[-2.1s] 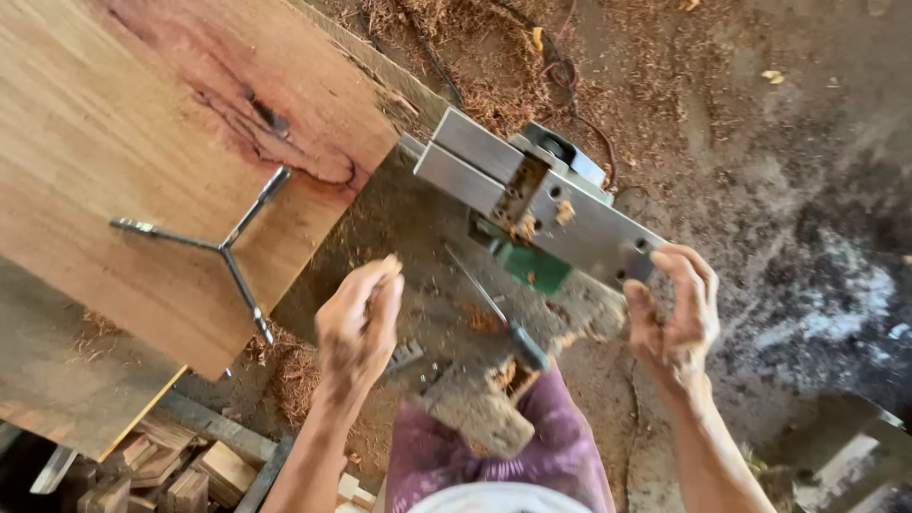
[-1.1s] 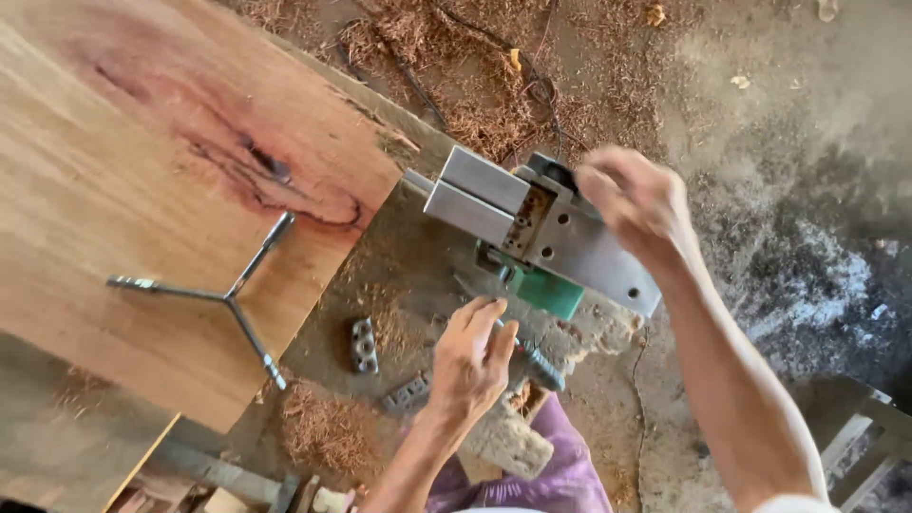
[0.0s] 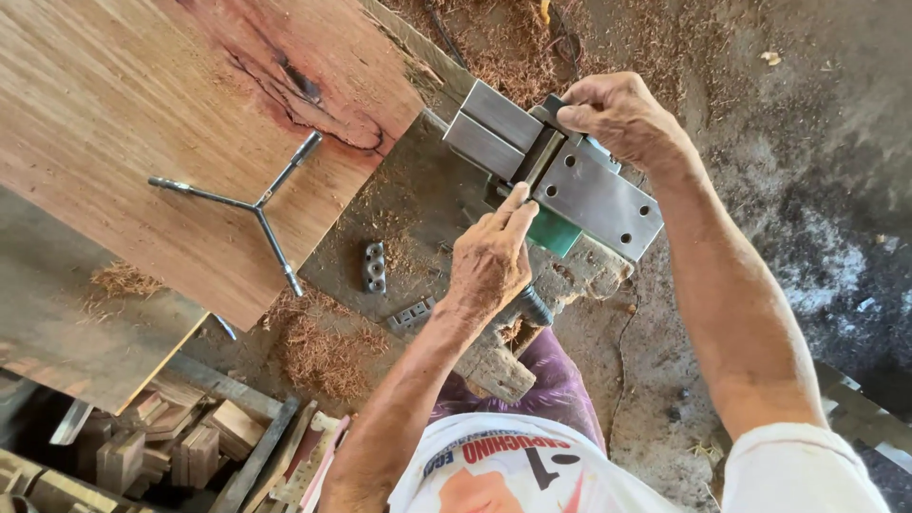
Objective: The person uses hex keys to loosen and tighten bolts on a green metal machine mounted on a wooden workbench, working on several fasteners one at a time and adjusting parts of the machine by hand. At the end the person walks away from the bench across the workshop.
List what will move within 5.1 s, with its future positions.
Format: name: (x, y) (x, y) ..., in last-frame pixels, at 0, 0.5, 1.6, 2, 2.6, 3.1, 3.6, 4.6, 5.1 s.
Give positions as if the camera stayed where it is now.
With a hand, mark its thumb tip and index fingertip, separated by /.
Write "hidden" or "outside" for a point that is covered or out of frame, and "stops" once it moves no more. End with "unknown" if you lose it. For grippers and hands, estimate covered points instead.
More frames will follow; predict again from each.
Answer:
Y-shaped socket wrench: (256, 208) (256, 208) (256, 208) (256, 196) (386, 306) (641, 268) (671, 159) (624, 142) (605, 138)
left hand: (515, 240)/(528, 211) (520, 234)/(535, 198) (302, 269)/(281, 261) (276, 181)/(276, 178) (398, 319)/(385, 311) (567, 274)/(562, 247) (560, 235)/(554, 185) (615, 34)/(601, 24) unknown
right hand: (561, 116)/(558, 109) (571, 119)/(565, 105) (486, 303)/(486, 297) (431, 305)/(438, 292) (410, 329)/(398, 287) (625, 258)/(620, 259) (654, 156)/(649, 180) (647, 205)/(665, 218) (667, 170)/(661, 224)

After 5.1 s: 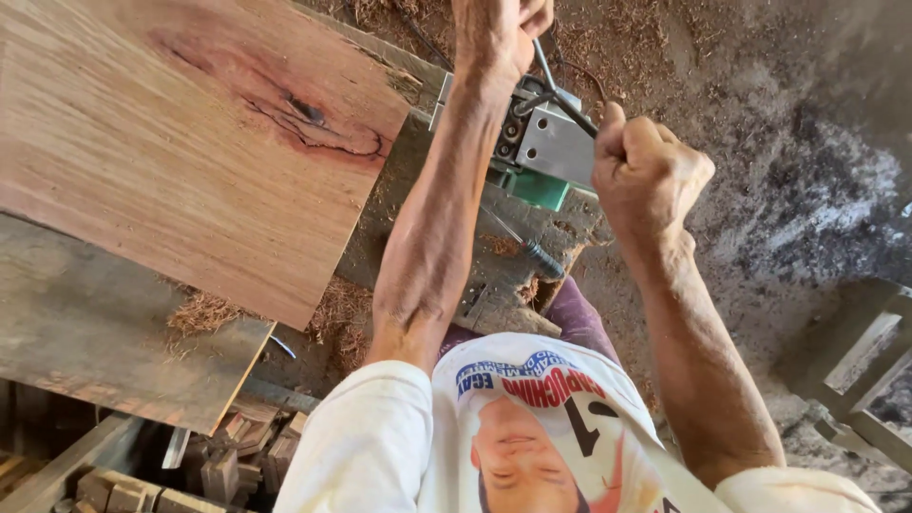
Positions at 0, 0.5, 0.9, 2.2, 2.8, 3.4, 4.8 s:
Y-shaped socket wrench: (553, 94) (564, 107) (614, 105) (542, 113) (521, 114) (511, 114) (521, 161)
small dark clamp bolt: (512, 130) (512, 130) (512, 130) hidden hidden (481, 128) (507, 141)

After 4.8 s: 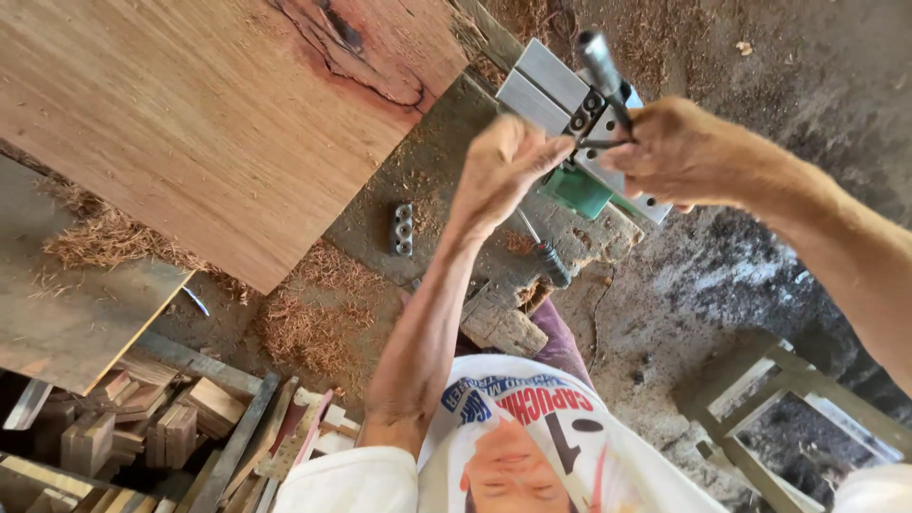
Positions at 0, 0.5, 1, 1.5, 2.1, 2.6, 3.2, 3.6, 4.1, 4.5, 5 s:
Y-shaped socket wrench: (631, 140) (642, 127) (632, 104) (681, 124) (428, 91) (237, 69) stops
left hand: (558, 141)/(543, 123) outside/(571, 64) (592, 145)/(582, 198) (701, 287)/(695, 257) (418, 109)/(405, 126) (245, 113)/(233, 116) (566, 139)/(546, 147) (561, 136)/(540, 155) (560, 134)/(540, 165) stops
right hand: (608, 155)/(615, 165) (782, 128)/(763, 151) (768, 66)/(750, 96) (625, 186)/(632, 169) (631, 74)/(622, 83) (626, 55)/(624, 58) (619, 80)/(622, 89) (599, 97)/(604, 98) stops

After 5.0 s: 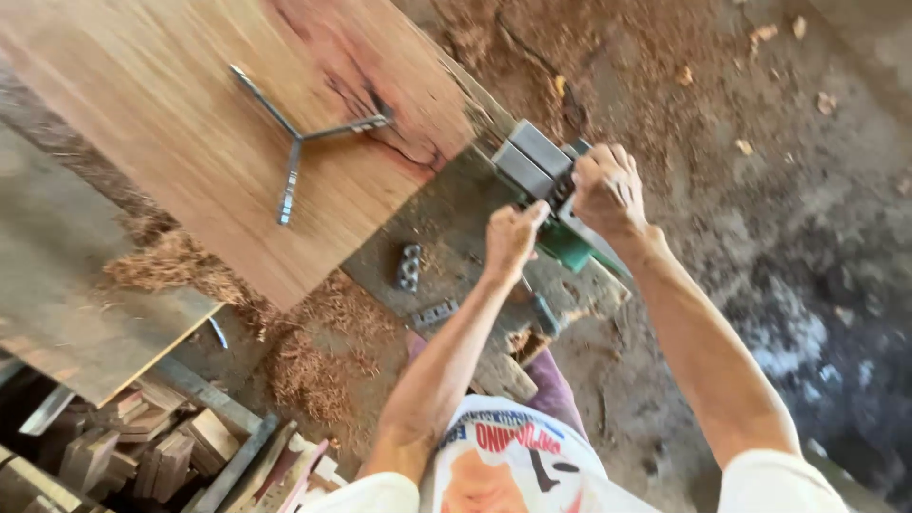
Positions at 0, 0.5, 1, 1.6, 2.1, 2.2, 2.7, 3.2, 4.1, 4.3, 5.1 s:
left hand: (545, 204)/(529, 230) (543, 205)/(536, 224) (544, 207)/(536, 227) (542, 205)/(535, 229) (551, 240)/(553, 224) (549, 243)/(553, 227) (550, 241)/(554, 224) (548, 240)/(553, 223) (551, 241)/(554, 225) (553, 242)/(555, 224) (549, 236)/(545, 225)

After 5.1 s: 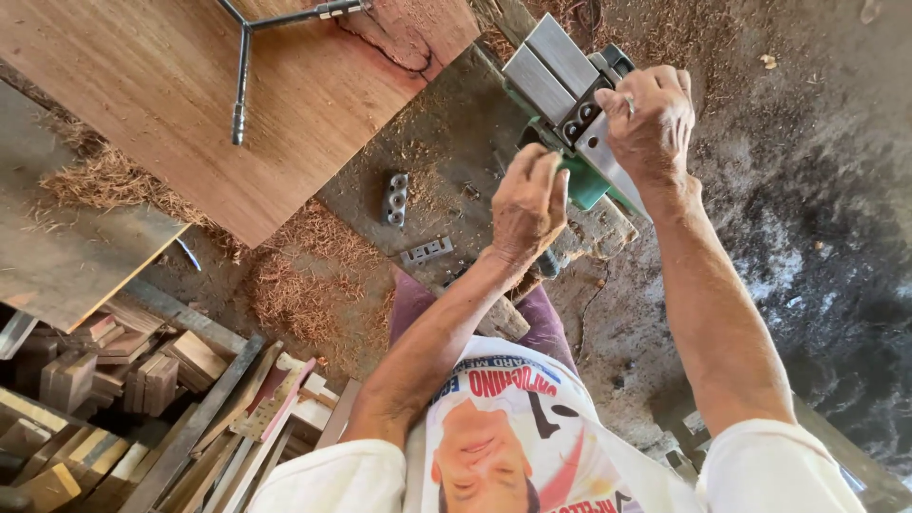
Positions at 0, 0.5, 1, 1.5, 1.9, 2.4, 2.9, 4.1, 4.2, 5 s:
small dark clamp bolt: (601, 95) (602, 93) (604, 95) (604, 94) (604, 94) (602, 94) (604, 94) (603, 93) (604, 94) (442, 104)
left hand: (563, 171)/(560, 158) (569, 141)/(544, 161) (568, 141)/(543, 159) (566, 139)/(544, 153) (565, 139)/(545, 157) (565, 139)/(546, 160) (567, 139)/(547, 161) (565, 139)/(544, 162) (564, 139)/(546, 164) (525, 154)/(547, 141)
right hand: (602, 92)/(619, 97) (622, 91)/(616, 99) (607, 90)/(616, 91) (614, 86)/(622, 87) (606, 89)/(619, 90) (607, 89)/(618, 83) (613, 94)/(615, 92) (607, 95)/(613, 91) (614, 95)/(611, 94) (459, 117)/(444, 108)

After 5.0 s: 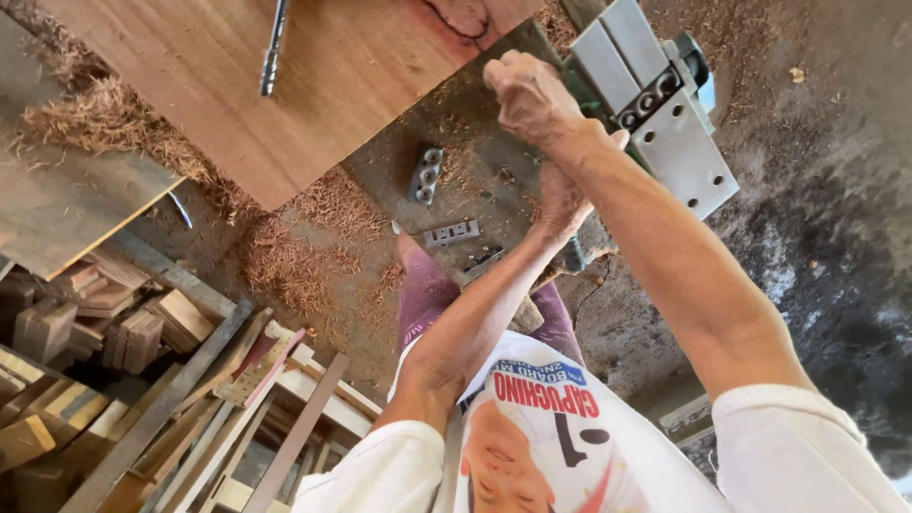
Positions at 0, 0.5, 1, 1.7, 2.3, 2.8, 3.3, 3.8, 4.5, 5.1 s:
left hand: (568, 143)/(592, 133) (614, 145)/(601, 155) (620, 127)/(589, 148) stops
right hand: (509, 96)/(495, 85) (582, 111)/(584, 115) (651, 101)/(654, 111) (650, 101)/(658, 113) (641, 103)/(652, 105) (651, 105)/(659, 111) (655, 98)/(665, 109) (664, 103)/(658, 108) (653, 103)/(664, 113) (652, 100)/(666, 105)

